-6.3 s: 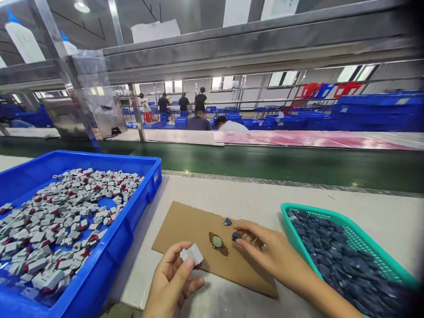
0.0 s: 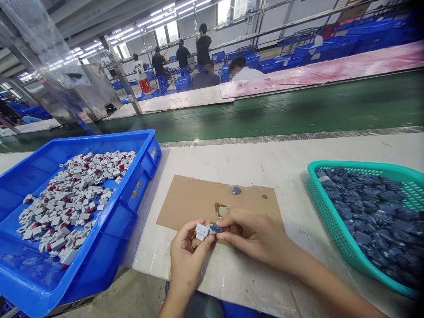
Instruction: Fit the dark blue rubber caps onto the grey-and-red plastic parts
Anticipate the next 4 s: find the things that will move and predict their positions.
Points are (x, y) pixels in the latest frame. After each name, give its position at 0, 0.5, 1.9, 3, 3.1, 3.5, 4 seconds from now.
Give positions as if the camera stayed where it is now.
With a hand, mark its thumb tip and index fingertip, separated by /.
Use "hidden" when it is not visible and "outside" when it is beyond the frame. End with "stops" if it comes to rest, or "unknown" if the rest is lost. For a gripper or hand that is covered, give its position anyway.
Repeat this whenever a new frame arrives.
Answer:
grey-and-red plastic part: (203, 231) (211, 236) (174, 224) (217, 258) (222, 256) (232, 266) (232, 270)
dark blue rubber cap: (215, 229) (223, 234) (178, 216) (216, 242) (220, 242) (232, 251) (232, 254)
left hand: (211, 234)/(204, 221) (219, 239)/(215, 228) (175, 222)/(181, 220) (210, 244)/(221, 247) (216, 245)/(226, 246) (224, 252)/(236, 252) (225, 255)/(233, 255)
right hand: (219, 232)/(220, 231) (227, 236)/(228, 240) (222, 218)/(216, 206) (203, 278)/(202, 226) (206, 278)/(204, 225) (212, 289)/(210, 240) (222, 275)/(227, 256)

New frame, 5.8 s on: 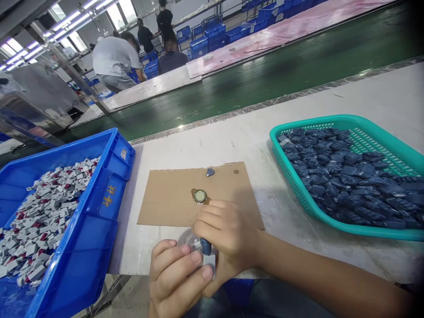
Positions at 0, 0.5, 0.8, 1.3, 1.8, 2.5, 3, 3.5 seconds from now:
grey-and-red plastic part: (208, 261) (207, 274) (210, 265) (204, 250) (202, 257) (208, 262) (211, 271) (207, 271)
dark blue rubber cap: (205, 246) (205, 255) (209, 247) (204, 232) (200, 239) (208, 245) (212, 253) (208, 253)
left hand: (200, 271)/(194, 276) (245, 313)/(223, 231) (240, 281)/(231, 232) (200, 254)/(200, 254) (192, 259)/(196, 260) (222, 282)/(168, 228) unknown
right hand: (184, 270)/(207, 244) (179, 314)/(199, 250) (186, 284)/(198, 246) (186, 268)/(188, 232) (186, 313)/(179, 236) (198, 274)/(204, 250) (201, 280)/(203, 251) (202, 278)/(213, 260)

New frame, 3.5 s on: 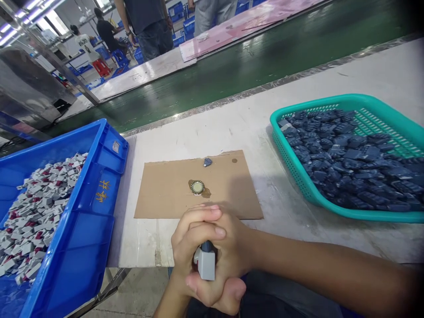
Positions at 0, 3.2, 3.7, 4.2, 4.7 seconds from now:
dark blue rubber cap: hidden hidden hidden (240, 187) (228, 189)
left hand: (239, 269)/(223, 234) (60, 231)/(50, 232) unknown

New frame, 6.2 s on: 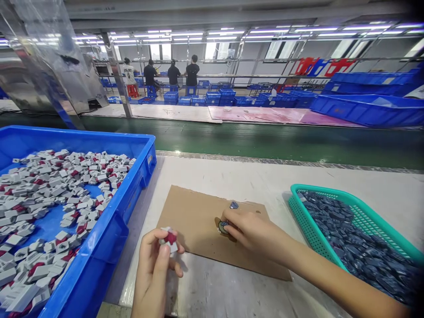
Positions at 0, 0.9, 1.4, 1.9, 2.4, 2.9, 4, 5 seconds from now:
grey-and-red plastic part: (169, 241) (180, 247) (186, 263) (185, 247) (190, 243) (195, 248) (203, 258) (199, 271)
dark blue rubber cap: (223, 226) (228, 220) (223, 226) (225, 223) (223, 236) (214, 248) (218, 261) (209, 272)
left hand: (166, 240)/(164, 232) (189, 248)/(183, 238) (191, 266)/(190, 249) (186, 253)/(185, 243) (199, 246)/(193, 237) (204, 254)/(200, 242) (211, 267)/(206, 249) (191, 244)/(199, 263)
right hand: (228, 224)/(232, 230) (230, 220)/(229, 223) (225, 225)/(229, 232) (226, 220)/(228, 225) (227, 237)/(224, 232) (218, 255)/(222, 249) (219, 266)/(223, 269) (207, 211)/(197, 222)

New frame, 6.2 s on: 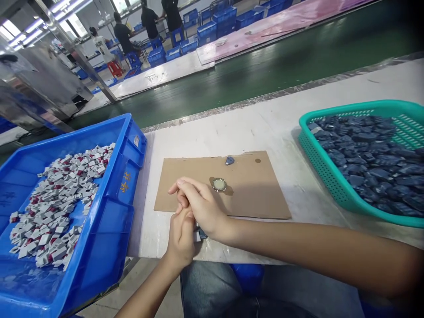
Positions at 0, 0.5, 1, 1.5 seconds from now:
grey-and-red plastic part: (197, 235) (194, 213) (168, 202) (168, 215)
dark blue rubber cap: (203, 233) (195, 206) (162, 194) (165, 206)
left hand: (190, 210)/(206, 215) (183, 202)/(186, 203) (158, 197)/(166, 193) (154, 200)/(161, 195)
right hand: (178, 179)/(173, 193) (182, 171)/(176, 184) (171, 193)/(157, 181) (168, 228)/(155, 206)

